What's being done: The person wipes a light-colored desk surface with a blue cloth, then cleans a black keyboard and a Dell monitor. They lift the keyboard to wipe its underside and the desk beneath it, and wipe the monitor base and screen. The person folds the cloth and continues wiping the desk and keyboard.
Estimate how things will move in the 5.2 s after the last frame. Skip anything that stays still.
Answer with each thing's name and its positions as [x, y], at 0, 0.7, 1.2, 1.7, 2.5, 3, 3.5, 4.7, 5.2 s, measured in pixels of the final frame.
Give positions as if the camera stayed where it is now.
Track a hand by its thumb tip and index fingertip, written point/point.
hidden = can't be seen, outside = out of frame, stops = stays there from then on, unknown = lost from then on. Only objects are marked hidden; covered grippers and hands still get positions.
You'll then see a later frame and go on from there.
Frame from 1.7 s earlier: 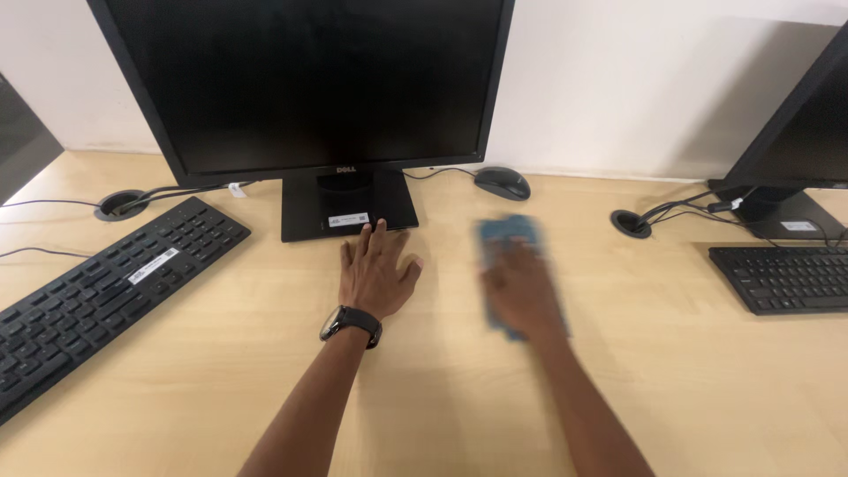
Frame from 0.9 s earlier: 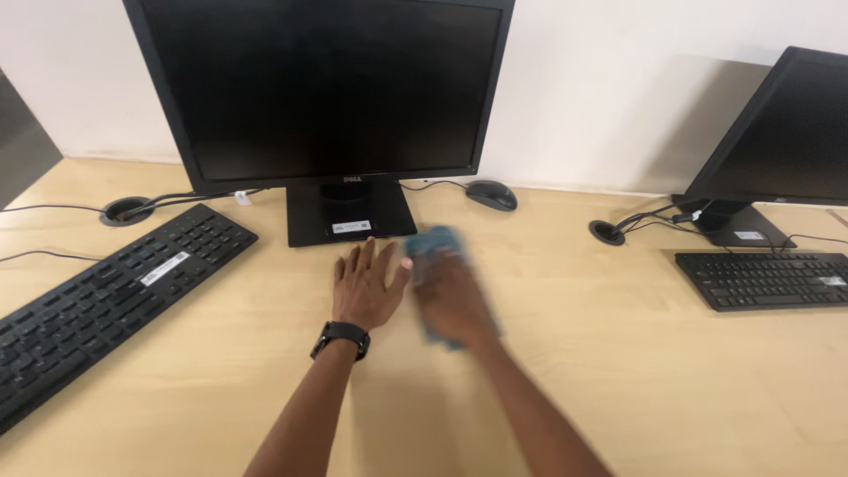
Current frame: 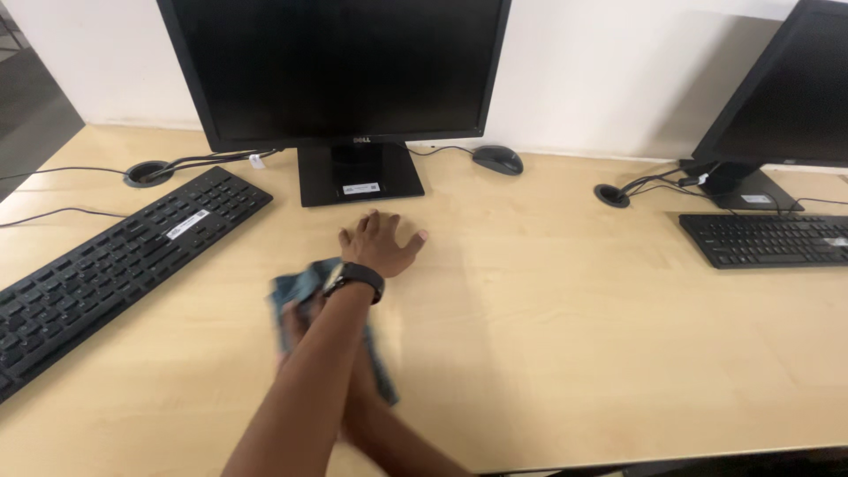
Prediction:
blue cloth: [325, 325] [524, 295] [456, 254] [525, 242] [471, 212] [497, 237] [595, 244] [507, 224] [545, 214]
black wired mouse: [497, 159] [497, 159] [497, 159] [497, 159] [497, 159] [497, 159] [497, 159] [453, 208] [457, 192]
left hand: [422, 237]/[395, 218] [424, 237]/[396, 214] [422, 242]/[400, 215] [433, 239]/[412, 205] [442, 231]/[433, 201] [448, 228]/[431, 200] [450, 227]/[430, 201] [457, 228]/[437, 182] [456, 230]/[444, 184]
right hand: [284, 359]/[291, 307] [498, 293]/[503, 260] [430, 252]/[433, 223] [500, 231]/[517, 211] [442, 198]/[449, 178] [476, 235]/[470, 207] [573, 232]/[576, 209] [479, 216]/[475, 193] [524, 204]/[524, 184]

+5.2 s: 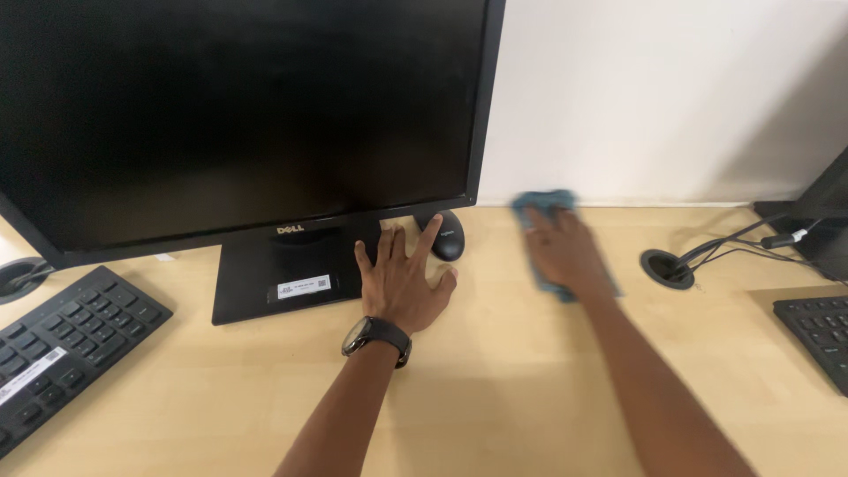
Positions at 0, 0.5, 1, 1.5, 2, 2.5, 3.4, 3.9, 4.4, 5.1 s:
blue cloth: [560, 245] [617, 267] [743, 336] [741, 348] outside [549, 334] [434, 298] [420, 263] [426, 253] [408, 264]
left hand: [451, 274]/[434, 216] [458, 268]/[440, 216] [564, 318]/[549, 274] [743, 347]/[710, 302] [744, 345]/[707, 303] [519, 273]/[492, 251] [318, 287]/[275, 255] [372, 264]/[322, 224] [372, 261]/[315, 222] [320, 221]/[279, 202]
right hand: [534, 233]/[534, 208] [588, 255]/[614, 233] [707, 318]/[744, 297] [709, 342]/[710, 303] outside [505, 329]/[526, 284] [401, 287]/[430, 251] [395, 253]/[400, 230] [367, 238]/[399, 211] [368, 248]/[385, 229]

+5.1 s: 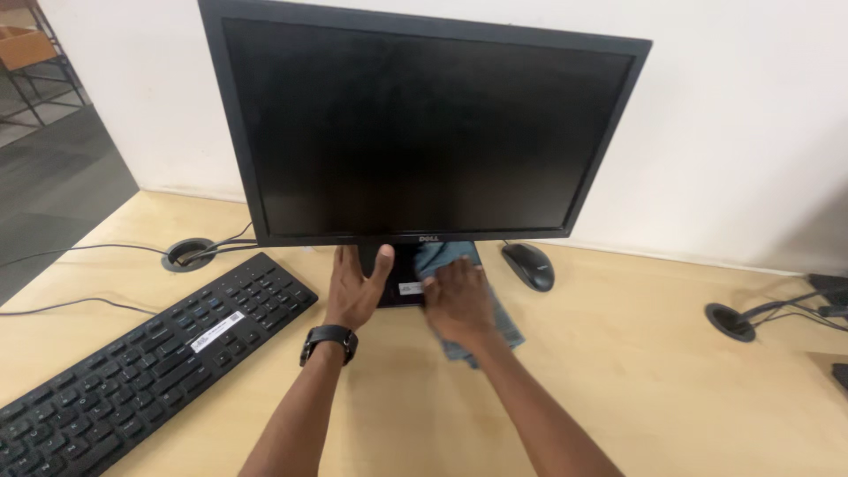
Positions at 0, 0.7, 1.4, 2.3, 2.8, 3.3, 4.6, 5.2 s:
blue cloth: [465, 298] [409, 291] [412, 293] [451, 303] [497, 299] [498, 320] [510, 336] [495, 329]
black Dell monitor: [424, 133] [424, 133] [424, 133] [424, 133] [441, 133] [452, 146] [473, 145] [463, 142]
left hand: [392, 249]/[353, 225] [354, 244]/[352, 239] [350, 241]/[347, 241] [400, 263]/[382, 253] [395, 269]/[368, 251] [412, 295]/[382, 256] [437, 330]/[409, 259] [430, 321]/[396, 267]
right hand: [429, 278]/[446, 260] [345, 275]/[357, 256] [345, 280]/[354, 259] [419, 286]/[420, 262] [469, 271]/[484, 253] [471, 296]/[486, 271] [454, 326]/[492, 287] [453, 321]/[479, 282]

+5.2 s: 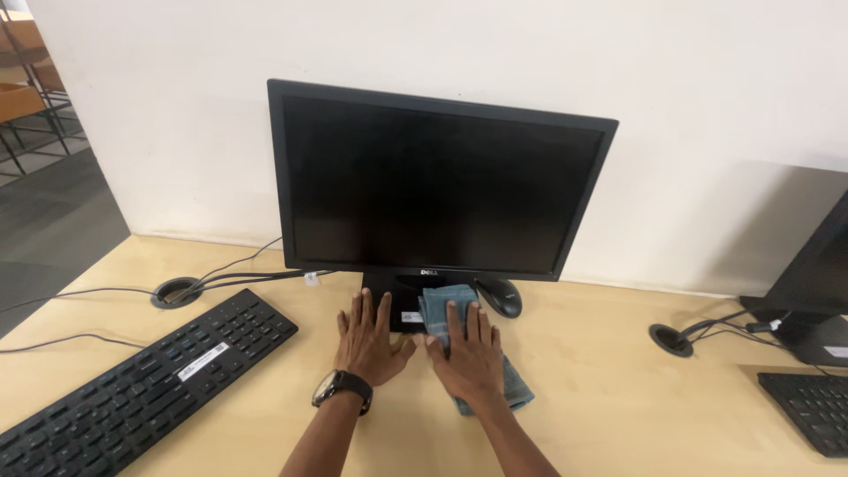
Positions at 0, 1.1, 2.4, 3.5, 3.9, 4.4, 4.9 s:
blue cloth: [470, 344] [459, 350] [570, 338] [333, 311] [342, 316] [310, 289] [317, 286]
black keyboard with white label: [130, 391] [87, 394] [398, 348] [387, 351] stops
black Dell monitor: [435, 186] [397, 170] stops
left hand: [413, 340]/[383, 294] [190, 393]/[136, 316] [440, 392]/[441, 313] [299, 293]/[294, 296] [312, 291]/[298, 277] [302, 284]/[283, 266] [300, 281]/[278, 270]
right hand: [433, 339]/[455, 304] [422, 349]/[450, 321] [568, 344]/[571, 339] [316, 311]/[319, 284] [326, 260]/[349, 266] [301, 285]/[313, 273] [301, 276]/[315, 271]

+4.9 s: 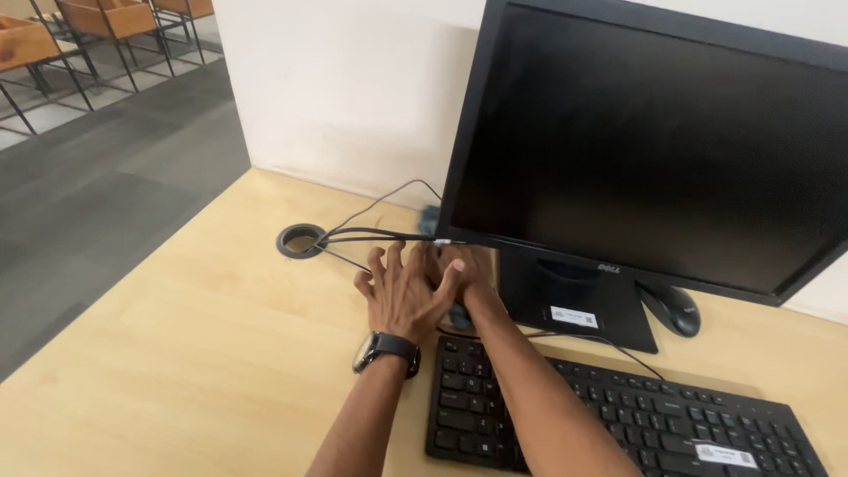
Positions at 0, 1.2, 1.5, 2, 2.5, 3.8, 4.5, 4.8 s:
blue cloth: [447, 265] [513, 269] [448, 415] [434, 412] [436, 398] [630, 428] [725, 440] [660, 434]
left hand: [459, 268]/[423, 246] [450, 291]/[430, 269] [409, 279]/[418, 269] [407, 285]/[409, 274] [413, 293]/[412, 275] [465, 319]/[435, 282] [478, 327]/[424, 281] [479, 325]/[425, 281]
right hand: [433, 252]/[443, 246] [541, 261]/[529, 225] [426, 328]/[435, 305] [408, 377]/[427, 316] [405, 353]/[438, 293] [611, 382]/[612, 335] [702, 392]/[752, 370] [641, 388]/[670, 361]

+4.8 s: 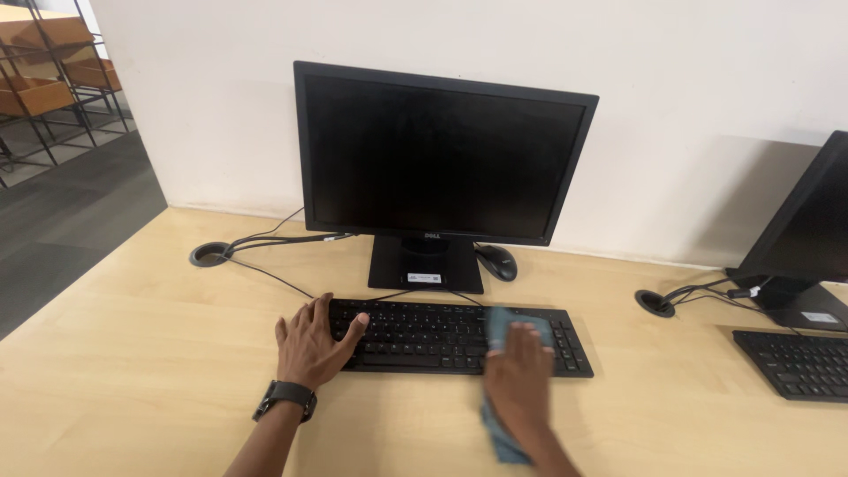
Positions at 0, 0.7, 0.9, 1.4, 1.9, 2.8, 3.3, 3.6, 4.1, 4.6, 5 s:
blue cloth: [514, 382] [347, 379] [388, 369] [540, 365] [457, 367] [492, 365] [586, 375] [584, 399] [570, 371] [590, 422] [583, 380]
black keyboard with white label: [450, 338] [450, 338] [450, 338] [450, 338] [450, 338] [450, 338] [471, 348] [476, 353] [466, 344] stops
left hand: [365, 319]/[326, 294] [314, 290]/[334, 303] [322, 293]/[329, 304] [337, 300]/[333, 302] [344, 300]/[336, 303] [339, 301]/[340, 311] [355, 302]/[333, 304] [363, 308]/[330, 319] [366, 308]/[334, 328] [353, 302]/[327, 323] [352, 301]/[326, 320]
right hand: [497, 349]/[517, 326] [329, 348]/[342, 313] [374, 333]/[386, 305] [528, 332]/[534, 309] [442, 349]/[451, 348] [481, 332]/[485, 329] [586, 353]/[589, 336] [566, 365]/[608, 343] [562, 331]/[590, 315] [576, 377]/[610, 354] [571, 340]/[593, 321]

